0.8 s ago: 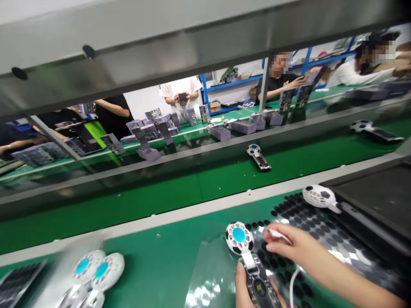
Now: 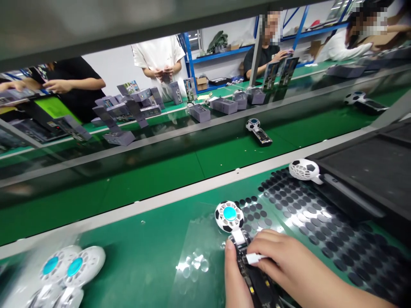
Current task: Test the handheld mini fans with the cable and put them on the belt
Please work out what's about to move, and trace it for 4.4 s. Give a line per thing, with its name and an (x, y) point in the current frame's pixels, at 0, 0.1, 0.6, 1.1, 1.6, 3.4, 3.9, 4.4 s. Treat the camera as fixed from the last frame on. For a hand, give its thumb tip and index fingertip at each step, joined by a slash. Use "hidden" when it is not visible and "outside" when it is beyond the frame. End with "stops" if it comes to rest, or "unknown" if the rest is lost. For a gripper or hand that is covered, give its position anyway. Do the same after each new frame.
white charging cable: (254, 258) (255, 259) (265, 282) (289, 278) outside hidden hidden (353, 302)
soccer-ball mini fan with black handle: (241, 248) (242, 249) (245, 254) (252, 262) (269, 293) (237, 144) stops
left hand: (231, 238)/(245, 236) (231, 238)/(245, 237) (233, 239)/(256, 241) (247, 248)/(235, 232) outside/(266, 269) outside unknown
right hand: (256, 256)/(250, 266) (258, 257)/(250, 265) (271, 271)/(249, 266) (291, 283)/(263, 260) outside unknown

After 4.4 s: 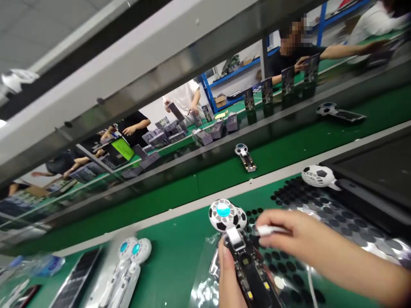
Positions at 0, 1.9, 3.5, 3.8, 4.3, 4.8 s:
white charging cable: (310, 275) (333, 304) (316, 267) (313, 281) (256, 275) (251, 286)
soccer-ball mini fan with black handle: (240, 255) hidden (196, 179) stops
soccer-ball mini fan with black handle: (217, 257) (217, 257) hidden (239, 256) (239, 258) (242, 262)
right hand: (261, 234)/(258, 233) (299, 249)/(296, 250) (258, 209)/(260, 212) (266, 209)/(267, 214) (263, 272)/(250, 282) (254, 269)/(248, 289)

